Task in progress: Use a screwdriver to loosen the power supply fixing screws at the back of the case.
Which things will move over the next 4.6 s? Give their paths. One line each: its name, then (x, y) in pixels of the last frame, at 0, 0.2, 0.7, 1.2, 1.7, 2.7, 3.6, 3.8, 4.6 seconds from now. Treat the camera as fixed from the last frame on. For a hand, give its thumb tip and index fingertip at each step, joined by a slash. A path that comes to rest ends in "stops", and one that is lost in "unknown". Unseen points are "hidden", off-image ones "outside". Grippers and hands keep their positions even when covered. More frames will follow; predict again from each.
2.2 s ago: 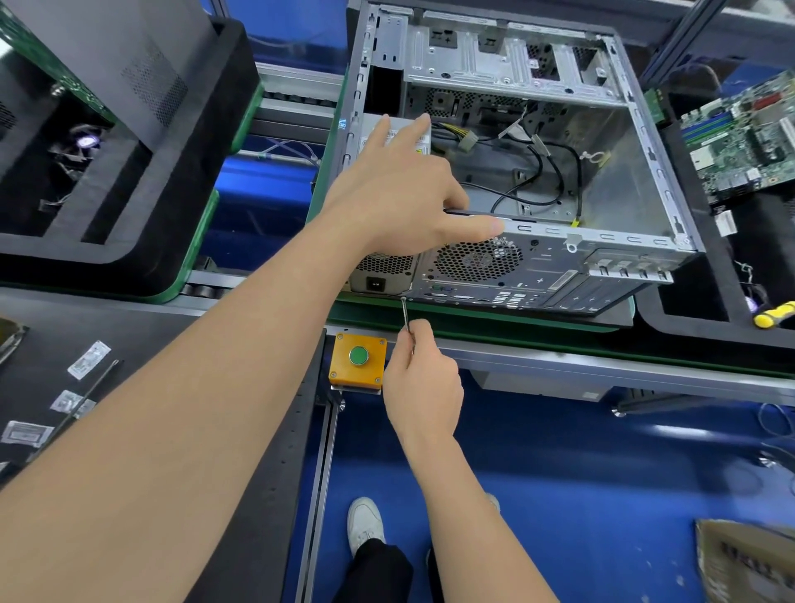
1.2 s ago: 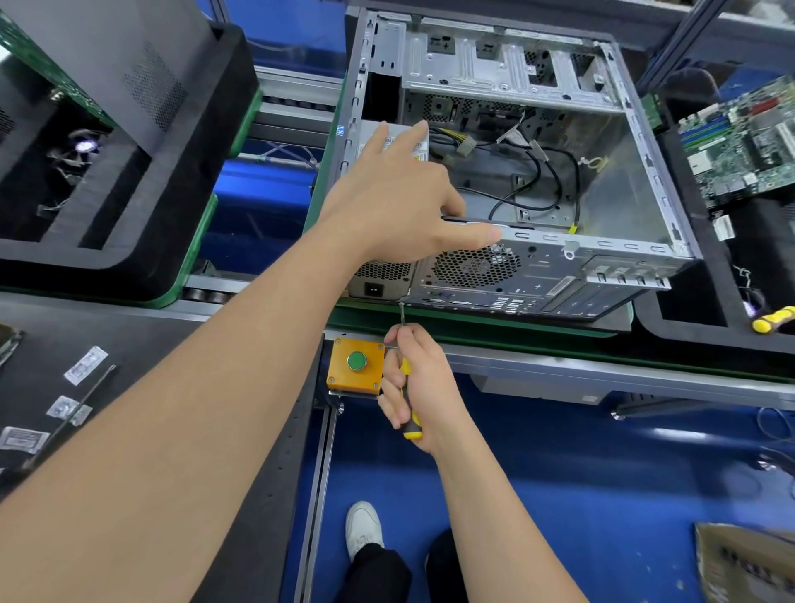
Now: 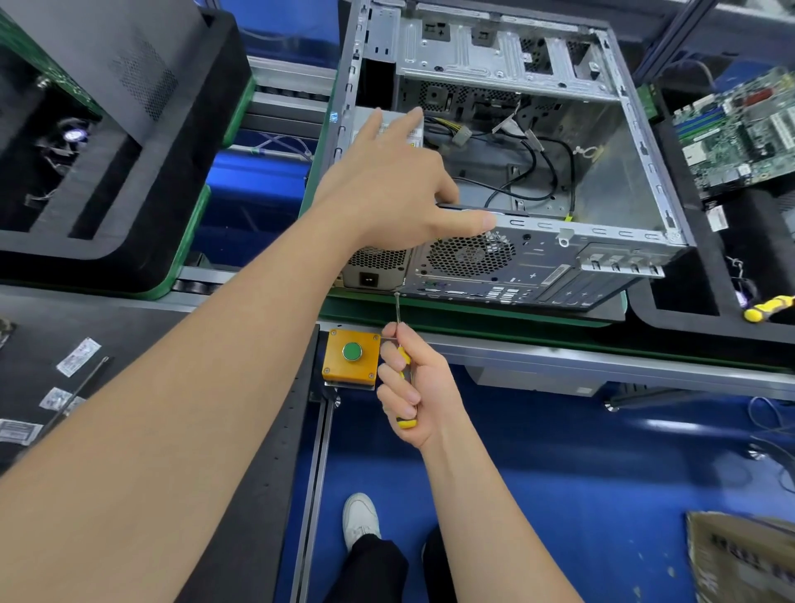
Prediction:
yellow and gray screwdriver: (404, 367) (397, 314) (399, 316) (400, 376) (407, 365) (403, 370) (401, 324) (400, 324) (461, 334)
left hand: (493, 218)/(433, 229) (492, 219)/(432, 230) (445, 143)/(442, 164) (393, 310)/(400, 320) (398, 300)/(412, 306) (399, 300)/(407, 303) (398, 300)/(408, 303) (400, 297)/(409, 303) (449, 310)/(460, 317)
right hand: (394, 331)/(380, 339) (399, 331)/(390, 352) (409, 333)/(386, 344) (394, 339)/(374, 346) (396, 333)/(382, 340) (400, 339)/(387, 357) (402, 334)/(406, 336) (401, 334)/(403, 338) (456, 351)/(449, 365)

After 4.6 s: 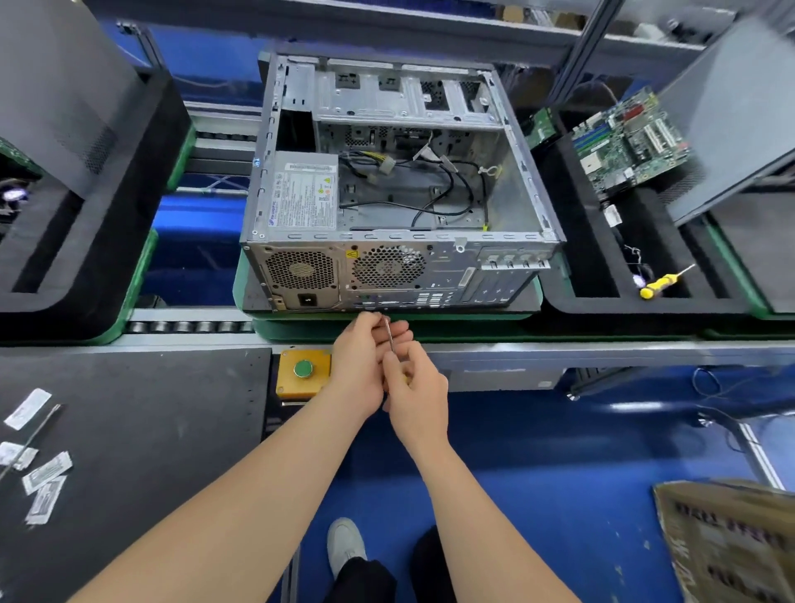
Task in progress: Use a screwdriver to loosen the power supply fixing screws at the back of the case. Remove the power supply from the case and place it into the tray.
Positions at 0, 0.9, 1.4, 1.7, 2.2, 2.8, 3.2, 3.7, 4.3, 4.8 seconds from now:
yellow and gray screwdriver: (391, 338) (681, 226) (657, 211) (646, 257) (596, 275) (594, 279) (604, 275) (590, 277) stops
left hand: (381, 319)/(392, 324) (633, 251)/(630, 256) (588, 252)/(582, 258) (586, 250)/(577, 266) (590, 271)/(595, 259) (583, 287)/(581, 267) (589, 284)/(585, 267) (623, 190)/(637, 173) (388, 137)/(413, 118) (293, 175)/(255, 171)
right hand: (390, 354)/(385, 367) (662, 248)/(655, 257) (644, 229)/(638, 237) (645, 238)/(632, 235) (601, 266)/(598, 270) (597, 271)/(602, 278) (620, 264)/(621, 273) (639, 195)/(640, 206) (456, 106)/(459, 122) (292, 139)/(328, 188)

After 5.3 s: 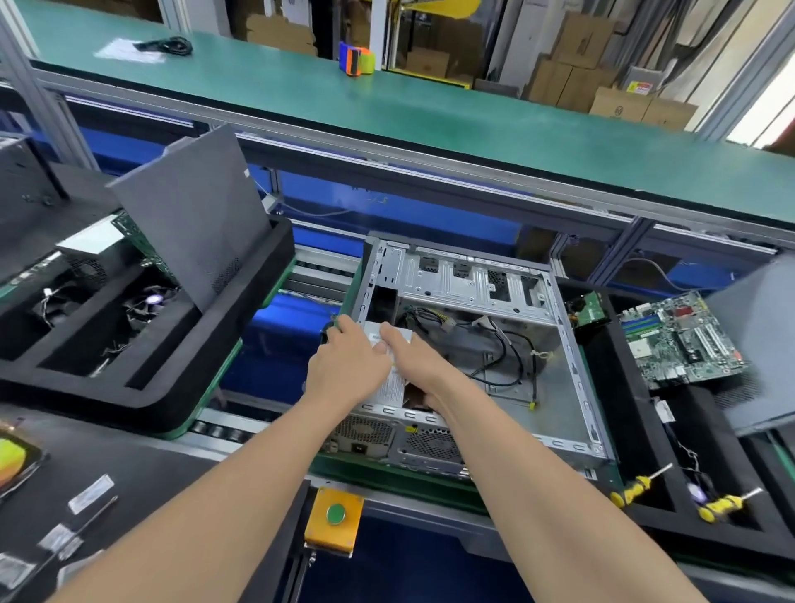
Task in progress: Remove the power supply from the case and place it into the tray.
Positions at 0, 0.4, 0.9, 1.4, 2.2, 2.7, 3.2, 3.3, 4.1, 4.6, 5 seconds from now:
gray power supply with cables: (388, 370) (387, 372) (386, 374) (384, 369) (387, 364) (387, 358) (390, 354) (390, 350) stops
left hand: (379, 342)/(349, 332) (378, 338)/(347, 325) (379, 336)/(345, 322) (378, 333)/(342, 312) (381, 327)/(341, 311) (379, 333)/(341, 316) (384, 328)/(344, 311) (384, 325)/(342, 308) (371, 327)/(342, 316) stops
right hand: (381, 318)/(400, 329) (384, 316)/(407, 324) (386, 316)/(406, 326) (376, 316)/(400, 335) (383, 311)/(404, 323) (378, 309)/(402, 331) (381, 309)/(405, 322) (383, 308)/(407, 324) (376, 322)/(400, 331) (394, 410)/(407, 310) (389, 405)/(408, 310)

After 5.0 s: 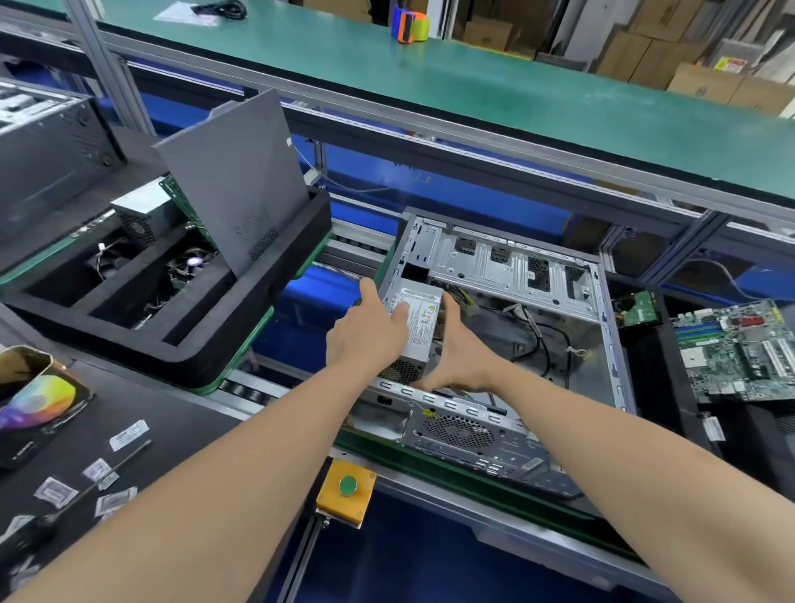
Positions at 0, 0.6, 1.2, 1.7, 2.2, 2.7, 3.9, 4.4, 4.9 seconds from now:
gray power supply with cables: (415, 328) (421, 325) (453, 333) (470, 346) (466, 343) (556, 350) (710, 324) outside (721, 352)
left hand: (399, 302)/(372, 297) (408, 299)/(368, 287) (417, 309)/(369, 290) (442, 327)/(370, 292) (392, 324)/(405, 279) (453, 336)/(457, 343) (760, 230)/(755, 224) outside (701, 306)/(750, 300)
right hand: (408, 387)/(438, 291) (414, 382)/(447, 291) (458, 391)/(474, 301) (426, 306)/(483, 317) (448, 343)/(493, 301) (568, 363)/(548, 275) (724, 329)/(745, 239) (792, 340)/outside (711, 329)/(741, 347)

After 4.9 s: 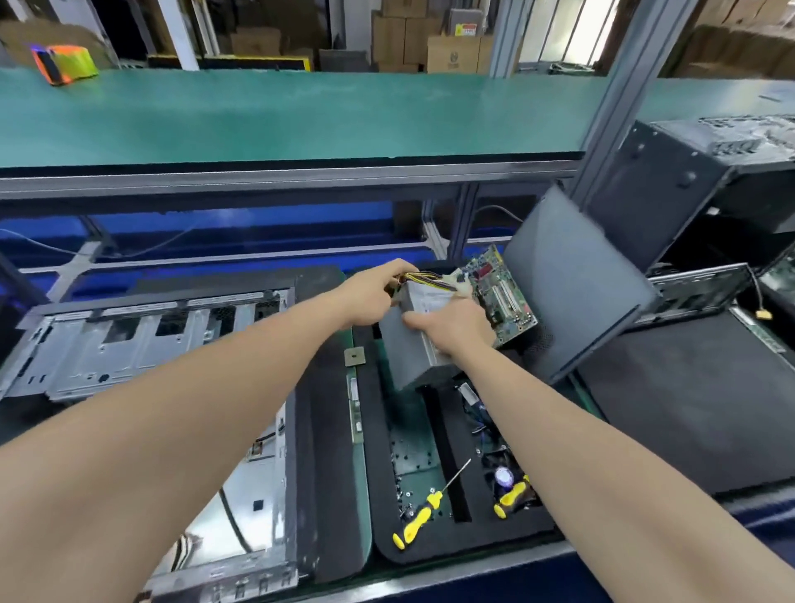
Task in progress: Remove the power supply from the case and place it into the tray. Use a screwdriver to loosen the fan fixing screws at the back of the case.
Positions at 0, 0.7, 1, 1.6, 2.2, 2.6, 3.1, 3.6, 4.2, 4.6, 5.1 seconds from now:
gray power supply with cables: (420, 333) (409, 332) (404, 335) (407, 341) (404, 344) (406, 347) (403, 346) (405, 346) (405, 343) stops
left hand: (378, 300)/(417, 277) (373, 289)/(401, 274) (365, 286)/(391, 276) (371, 287)/(397, 290) (367, 297)/(393, 299) (370, 294)/(395, 298) (368, 301)/(394, 282) (380, 310)/(395, 296) (389, 323)/(400, 314) (414, 414)/(430, 421) (450, 494)/(438, 495)
right hand: (405, 314)/(445, 315) (388, 303)/(432, 301) (374, 308)/(418, 309) (382, 324)/(434, 301) (375, 333)/(425, 304) (377, 331)/(431, 302) (372, 325)/(420, 310) (381, 326)/(417, 314) (403, 327)/(423, 311) (443, 389)/(445, 388) (474, 473)/(468, 475)

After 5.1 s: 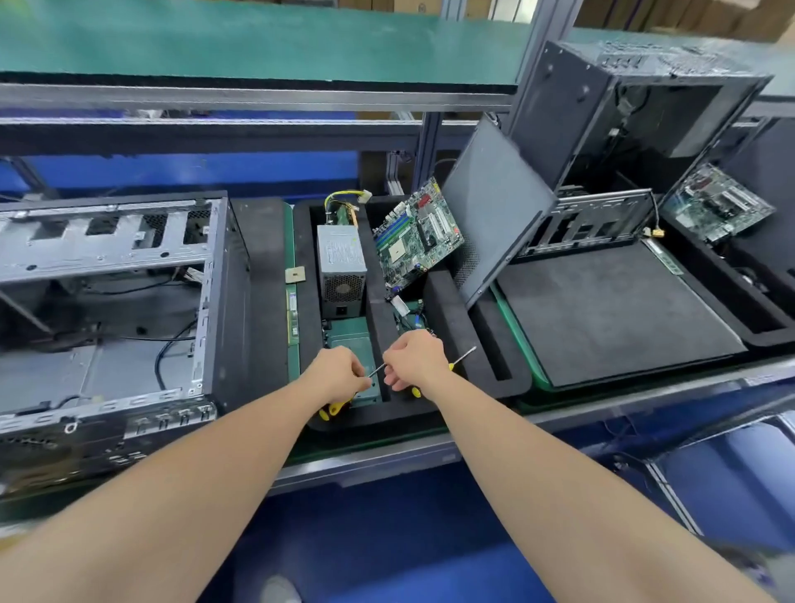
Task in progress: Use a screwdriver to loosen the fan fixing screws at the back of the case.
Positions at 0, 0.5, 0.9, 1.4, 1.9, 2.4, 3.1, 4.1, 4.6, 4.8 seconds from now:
yellow and gray screwdriver: (345, 397) (365, 352) (309, 292) (106, 310) (51, 413) (30, 497) (41, 541) (36, 541) (31, 541) (31, 547)
left hand: (372, 378)/(364, 382) (368, 323)/(370, 327) (297, 249)/(295, 263) (51, 280)/(69, 305) (24, 425)/(14, 430) (16, 435)/(36, 403) (20, 432)/(42, 392) (19, 435)/(40, 393) (16, 433)/(44, 392) (13, 432)/(44, 395)
right hand: (393, 360)/(389, 362) (387, 328)/(377, 337) (300, 251)/(285, 270) (77, 278)/(54, 283) (29, 393)/(18, 395) (17, 449)/(7, 450) (41, 493)/(8, 500) (46, 489)/(10, 501) (18, 498)/outside (25, 491)/(17, 502)

